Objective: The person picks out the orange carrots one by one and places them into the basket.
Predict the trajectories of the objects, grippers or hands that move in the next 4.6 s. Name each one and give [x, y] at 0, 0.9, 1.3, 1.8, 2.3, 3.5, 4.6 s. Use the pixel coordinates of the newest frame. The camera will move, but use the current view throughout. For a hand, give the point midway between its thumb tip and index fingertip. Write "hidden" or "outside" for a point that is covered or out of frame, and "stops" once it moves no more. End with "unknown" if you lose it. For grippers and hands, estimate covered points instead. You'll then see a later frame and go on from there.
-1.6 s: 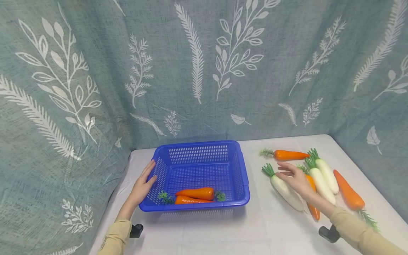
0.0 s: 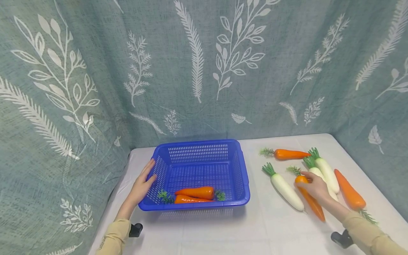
orange carrot with green top: [309, 196] [304, 194] [304, 194] [303, 195] [303, 192] [301, 186] [296, 177]
white radish with green top: [324, 183] [320, 183] [320, 184] [320, 183] hidden hidden [314, 188]
right hand: [290, 177] [283, 177] [283, 177] [283, 177] [284, 173] [281, 166] [275, 156]

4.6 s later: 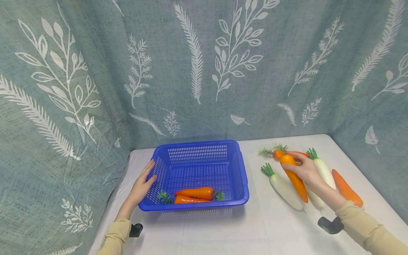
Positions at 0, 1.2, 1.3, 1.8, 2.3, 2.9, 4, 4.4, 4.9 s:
orange carrot with green top: [294, 176] [271, 176] [269, 176] [256, 175] [242, 172] [224, 173] [201, 177] [197, 182] [202, 183]
right hand: [273, 157] [252, 156] [250, 156] [239, 155] [227, 154] [208, 156] [184, 174] [182, 180] [185, 181]

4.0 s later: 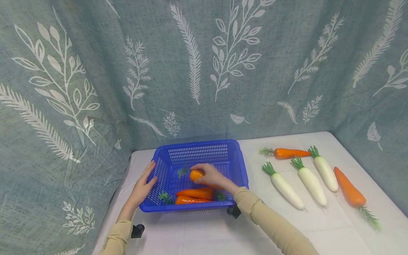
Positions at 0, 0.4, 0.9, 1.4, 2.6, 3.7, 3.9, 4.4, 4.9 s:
right hand: [185, 174] [182, 181] [185, 181] [185, 181] [185, 175] [187, 176] [188, 175] [195, 174] [203, 168]

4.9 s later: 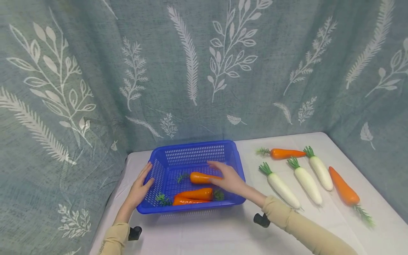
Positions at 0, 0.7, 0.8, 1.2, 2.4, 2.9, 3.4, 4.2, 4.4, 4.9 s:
right hand: [201, 169] [224, 157] [227, 156] [251, 154] [310, 159] [323, 166] unknown

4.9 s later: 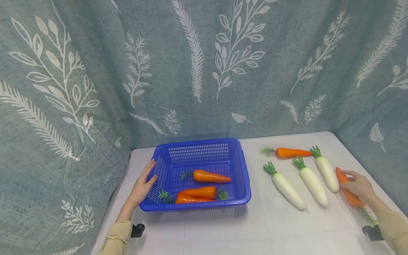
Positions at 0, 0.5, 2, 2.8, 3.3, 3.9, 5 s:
orange carrot with green top: [350, 189] [350, 189] [340, 167] [314, 169] [305, 170] [289, 167] [255, 171]
right hand: [331, 178] [330, 177] [319, 155] [293, 157] [282, 158] [267, 156] [234, 160]

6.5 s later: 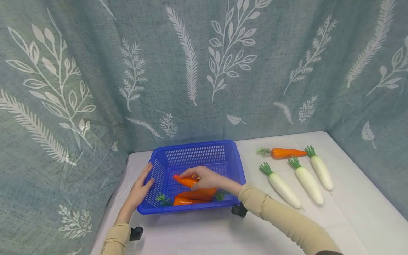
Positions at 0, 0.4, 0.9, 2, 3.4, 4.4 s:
orange carrot with green top: [197, 185] [196, 193] stops
right hand: [179, 182] [178, 191] [177, 194] [178, 191] [176, 188] [183, 186]

